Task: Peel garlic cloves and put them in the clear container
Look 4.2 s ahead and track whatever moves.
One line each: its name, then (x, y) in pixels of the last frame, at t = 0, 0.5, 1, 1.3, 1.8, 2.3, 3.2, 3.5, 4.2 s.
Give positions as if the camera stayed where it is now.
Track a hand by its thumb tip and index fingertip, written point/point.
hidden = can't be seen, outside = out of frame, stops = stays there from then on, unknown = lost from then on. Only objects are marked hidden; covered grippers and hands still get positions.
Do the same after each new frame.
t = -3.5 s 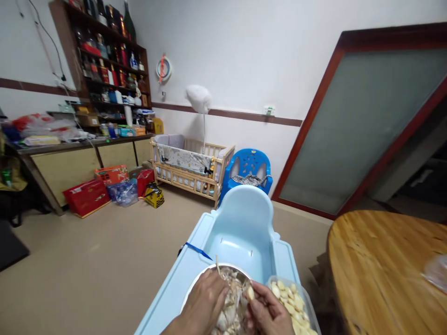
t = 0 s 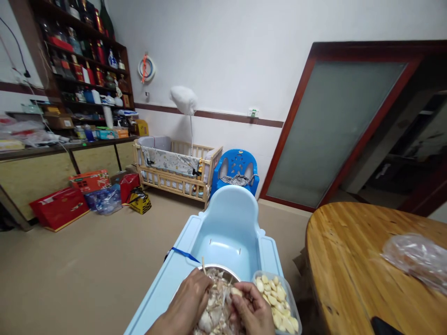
garlic clove: (236, 292) (231, 295) (229, 299) (229, 300) (235, 294) (239, 287) (228, 295) stops
left hand: (206, 288)/(214, 295) (218, 295)/(222, 304) (224, 297)/(228, 308) (220, 294)/(223, 308) (215, 285)/(219, 296) (207, 280)/(210, 291) (223, 289)/(228, 301) (224, 289)/(229, 299) (221, 288)/(223, 302)
right hand: (233, 291)/(234, 290) (229, 296)/(230, 290) (229, 300)/(226, 294) (227, 301)/(225, 297) (236, 295)/(237, 290) (240, 288)/(238, 279) (228, 298)/(225, 288) stops

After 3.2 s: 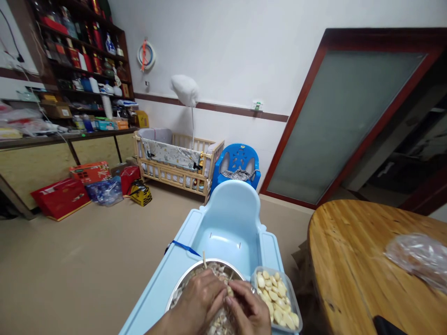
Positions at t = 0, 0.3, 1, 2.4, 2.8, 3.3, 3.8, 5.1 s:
garlic clove: (230, 291) (228, 292) (227, 292) (242, 286) (240, 288) (238, 289) (238, 292) (247, 288)
left hand: (225, 286)/(229, 297) (226, 285)/(230, 295) (223, 284)/(225, 298) (221, 285)/(225, 297) (228, 291)/(238, 277) (230, 291)/(237, 300) (230, 288)/(230, 306) (220, 285)/(224, 297)
right hand: (230, 294)/(227, 284) (229, 295)/(226, 285) (229, 296)/(225, 286) (244, 285)/(241, 281) (240, 287)/(241, 286) (238, 292)/(241, 289) (240, 292)/(235, 290) (250, 284)/(236, 282)

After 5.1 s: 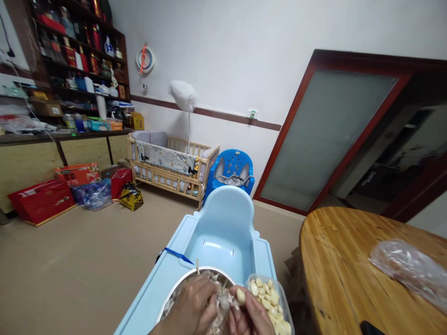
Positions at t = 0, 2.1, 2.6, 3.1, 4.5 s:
garlic clove: (240, 296) (223, 300) (219, 296) (218, 289) (229, 301)
left hand: (213, 293)/(218, 306) (217, 312)/(231, 297) (216, 308)/(223, 296) (217, 296)/(226, 275) (216, 294)/(219, 306)

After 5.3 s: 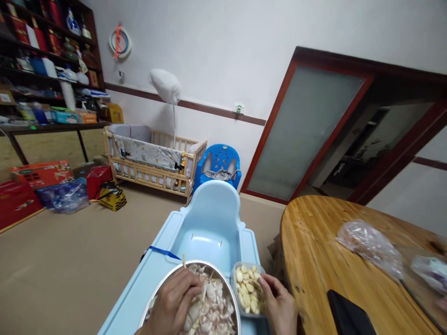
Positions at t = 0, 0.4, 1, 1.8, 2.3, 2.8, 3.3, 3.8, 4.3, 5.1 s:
white garlic bulb: (195, 312) (195, 312) (171, 328) (168, 316) (168, 322) (161, 324) (164, 325) (168, 317) (169, 321) (165, 326)
left hand: (195, 281)/(200, 294) (178, 286)/(192, 281) (182, 320)/(192, 297) (179, 299)/(192, 280) (180, 306)/(195, 279) (185, 309)/(196, 279) (190, 325)/(199, 274) (192, 321)/(199, 275) (192, 332)/(202, 283) (191, 313)/(197, 278)
right hand: (261, 276)/(259, 277) (259, 273)/(258, 263) (193, 318)/(193, 310) (200, 305)/(195, 289) (199, 295)/(197, 279) (199, 300)/(198, 288) (190, 314)/(193, 309) (194, 312)/(192, 310) (183, 321)/(196, 317) (192, 315)/(194, 321)

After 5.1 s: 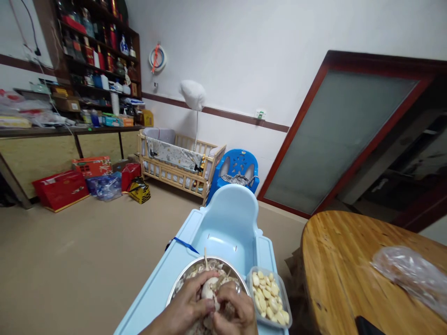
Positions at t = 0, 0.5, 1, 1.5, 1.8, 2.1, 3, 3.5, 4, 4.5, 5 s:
white garlic bulb: (209, 292) (204, 296) (211, 317) (209, 310) (211, 312) (209, 315) hidden hidden hidden (211, 307) (215, 308)
garlic clove: hidden (233, 280) (223, 288) (221, 288) (220, 288) (219, 288) (227, 287) (227, 287) (229, 284) (238, 281) (232, 285)
left hand: (213, 302)/(217, 274) (205, 311)/(214, 276) (216, 294)/(230, 280) (212, 283)/(219, 281) (213, 289)/(224, 286) (210, 290)/(218, 294) (222, 287)/(226, 300) (222, 282)/(224, 297) (220, 278)/(222, 290) (214, 276)/(214, 289) (217, 286)/(232, 282)
right hand: (213, 305)/(214, 310) (235, 279)/(236, 275) (226, 289)/(226, 283) (225, 294)/(218, 285) (225, 291)/(220, 278) (222, 290)/(218, 281) (229, 290)/(226, 278) (228, 293)/(226, 276) (232, 286)/(229, 274) (244, 278)/(238, 274) (236, 294)/(236, 281)

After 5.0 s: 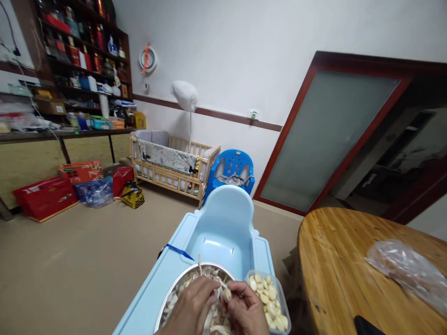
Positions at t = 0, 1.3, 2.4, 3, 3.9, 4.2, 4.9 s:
garlic clove: (227, 293) (225, 298) (232, 294) (237, 288) (226, 297) (225, 299) (237, 290)
left hand: (210, 295)/(227, 289) (212, 297)/(231, 289) (218, 308)/(238, 285) (207, 305)/(224, 278) (212, 296)/(230, 284) (212, 299)/(231, 285) (217, 308)/(239, 292)
right hand: (230, 302)/(231, 288) (228, 312)/(229, 299) (234, 289)/(230, 290) (241, 284)/(234, 282) (231, 311)/(232, 300) (227, 311)/(230, 303) (239, 287)/(237, 291)

